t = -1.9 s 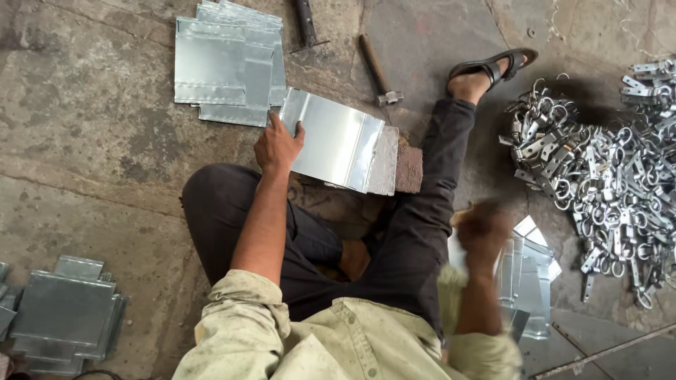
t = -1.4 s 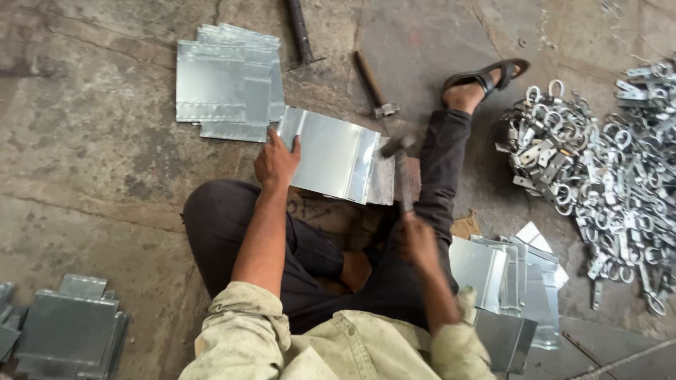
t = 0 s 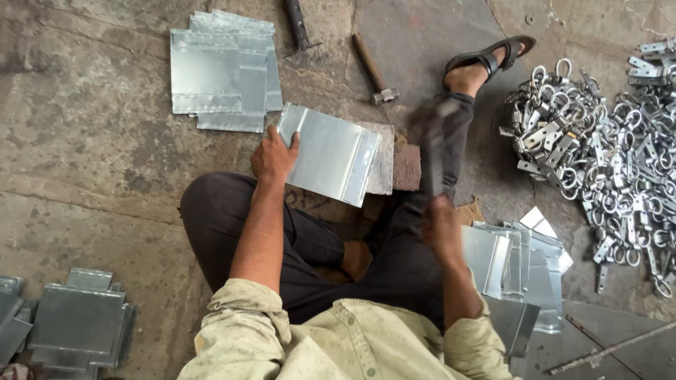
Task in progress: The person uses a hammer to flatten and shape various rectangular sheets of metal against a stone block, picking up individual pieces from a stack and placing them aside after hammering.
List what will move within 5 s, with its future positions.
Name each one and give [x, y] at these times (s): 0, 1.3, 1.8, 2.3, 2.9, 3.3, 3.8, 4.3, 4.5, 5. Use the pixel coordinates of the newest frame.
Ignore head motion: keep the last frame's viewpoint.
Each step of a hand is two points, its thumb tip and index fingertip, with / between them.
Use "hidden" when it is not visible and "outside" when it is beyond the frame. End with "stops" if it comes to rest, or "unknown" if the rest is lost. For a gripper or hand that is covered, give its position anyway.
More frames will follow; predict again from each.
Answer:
creased rectangular metal sheet: [325, 154] [321, 150] [322, 142] [324, 142] [318, 136] [317, 137] [315, 134] [319, 141] [333, 156] [341, 163]
ball-peen hammer with grey handle: [434, 158] [435, 159] [399, 179] [394, 180] [396, 188] [440, 189] [399, 193] [400, 189] [416, 188] [425, 195]
left hand: [296, 135]/[271, 129] [295, 132]/[262, 121] [293, 130]/[262, 120] [291, 129]/[258, 119] [286, 125]/[259, 124] [285, 125]/[258, 127] [284, 122]/[257, 126] [272, 141]/[263, 140] [288, 170]/[281, 170] [317, 142]/[296, 130]
right hand: [443, 197]/[432, 216] [448, 203]/[444, 215] [411, 208]/[411, 211] [405, 210]/[404, 217] [403, 209]/[402, 213] [416, 222]/[409, 229] [405, 226]/[403, 235] [407, 218]/[398, 232] [411, 215]/[403, 224] [410, 216]/[409, 224]

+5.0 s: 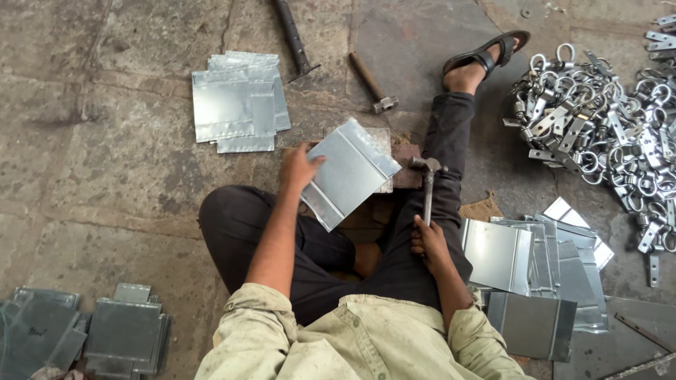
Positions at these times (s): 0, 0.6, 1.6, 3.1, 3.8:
creased rectangular metal sheet: [346, 173] [330, 154] [341, 157] [330, 159] [332, 159]
ball-peen hammer with grey handle: [429, 195] [424, 189] [398, 193] [516, 182] [542, 152]
left hand: [322, 157]/[303, 148] [322, 174]/[307, 182] [313, 155]/[291, 147] [312, 152]/[281, 145] [312, 152]/[281, 144]
right hand: [417, 217]/[417, 225] [416, 219]/[419, 225] [402, 220]/[406, 216] [547, 192]/[509, 174] [560, 158]/[527, 163]

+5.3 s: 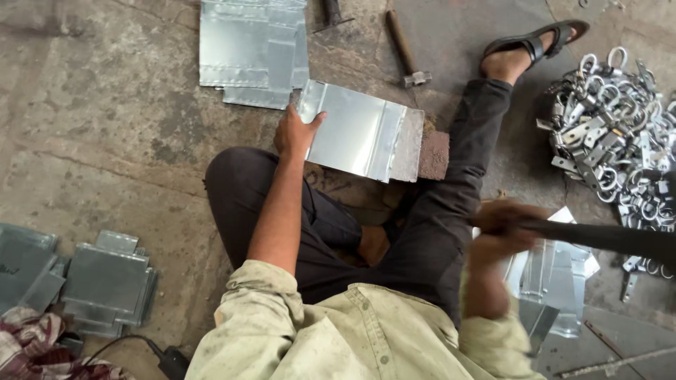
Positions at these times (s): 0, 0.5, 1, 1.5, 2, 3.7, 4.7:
creased rectangular metal sheet: [349, 131] [341, 129] [341, 128] [346, 127] [343, 130] [338, 119] [335, 97]
ball-peen hammer with grey handle: [581, 234] [579, 174] [500, 138] [478, 140] [430, 144] [428, 173] [408, 172]
left hand: [326, 115]/[293, 108] [325, 126]/[279, 103] [325, 127]/[280, 100] [328, 126]/[285, 99] [326, 128]/[285, 105] [318, 114]/[291, 102] [300, 99]/[273, 90]
right hand: [520, 235]/[502, 210] [523, 212]/[496, 207] [476, 181]/[458, 189] [455, 169]/[440, 183] [432, 159]/[426, 174] [419, 206]/[418, 200] [410, 193]/[403, 196]

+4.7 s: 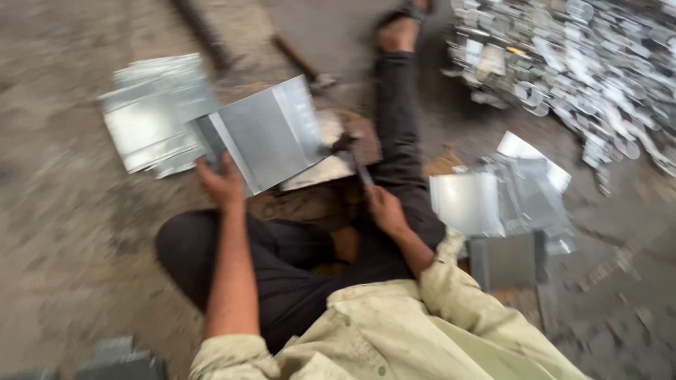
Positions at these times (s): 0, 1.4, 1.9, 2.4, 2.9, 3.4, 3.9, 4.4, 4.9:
creased rectangular metal sheet: [261, 136] [283, 142] [266, 156] [290, 157] [293, 158] [292, 158] [287, 157] [286, 157] [280, 154]
ball-peen hammer with grey handle: [359, 170] [388, 151] [366, 162] [372, 163] [448, 92] [391, 105] [391, 116] [407, 100] [403, 118]
left hand: [228, 154]/[204, 156] [250, 162]/[242, 157] [240, 166]/[210, 162] [270, 158]/[228, 156] [271, 158]/[232, 153] [268, 159]/[231, 155] [264, 159]/[227, 156] [261, 157]/[225, 156] [258, 157]/[222, 158]
right hand: [369, 189]/[367, 194] [386, 172]/[381, 184] [372, 188]/[375, 195] [379, 189]/[378, 187] [416, 135]/[416, 121] [393, 148]/[394, 131] [396, 159]/[394, 143] [410, 148]/[404, 139] [411, 165]/[406, 165]

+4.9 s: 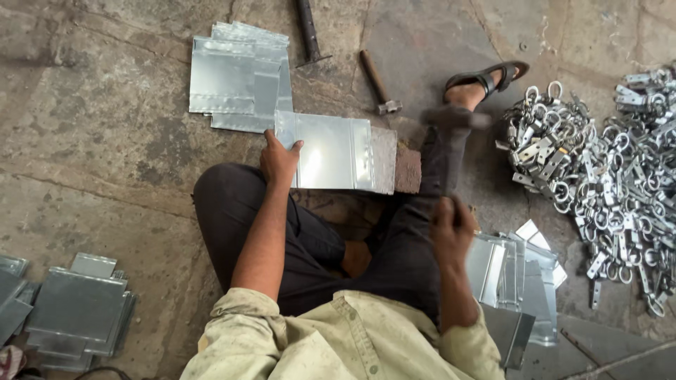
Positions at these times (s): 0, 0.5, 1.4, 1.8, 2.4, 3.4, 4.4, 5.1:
creased rectangular metal sheet: [323, 151] [323, 152] [327, 151] [330, 142] [330, 145] [330, 140] [337, 142] [339, 144]
ball-peen hammer with grey handle: [453, 164] [400, 184] [403, 185] [402, 207] [377, 210] [391, 196] [552, 160] [522, 168]
left hand: [303, 145]/[271, 133] [300, 144]/[270, 134] [303, 145]/[273, 133] [305, 139]/[276, 131] [308, 145]/[280, 133] [311, 142]/[282, 136] [316, 146]/[285, 136] [318, 144]/[283, 134]
right hand: [444, 206]/[438, 205] [410, 213]/[410, 206] [412, 210]/[415, 203] [405, 229]/[402, 234] [381, 227]/[380, 245] [420, 218]/[412, 228] [515, 226]/[484, 220] [477, 218]/[463, 219]

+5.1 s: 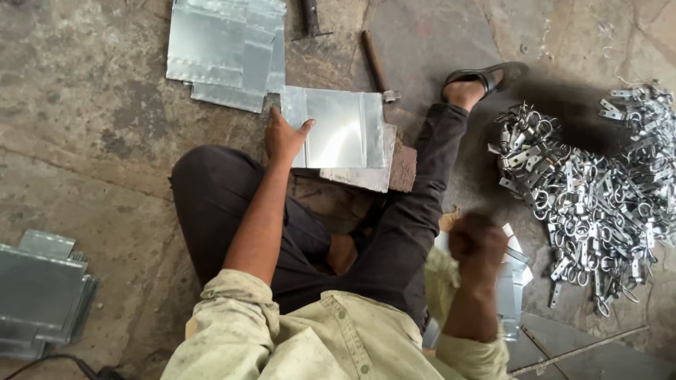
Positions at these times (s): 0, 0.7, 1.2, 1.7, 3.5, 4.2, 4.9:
creased rectangular metal sheet: [333, 128] [335, 131] [333, 134] [334, 135] [332, 143] [333, 153] [333, 157]
ball-peen hammer with grey handle: [528, 179] [579, 167] [402, 164] [420, 187] [533, 137] [558, 147] [524, 137]
left hand: [311, 125]/[273, 110] [312, 129]/[279, 107] [309, 129]/[278, 111] [311, 127]/[278, 113] [307, 131]/[276, 111] [306, 140]/[270, 114] [307, 143]/[271, 115]
right hand: [479, 223]/[462, 222] [527, 217]/[492, 210] [412, 203]/[404, 217] [439, 216]/[429, 201] [489, 197]/[469, 195] [494, 200]/[468, 198] [478, 203]/[466, 197]

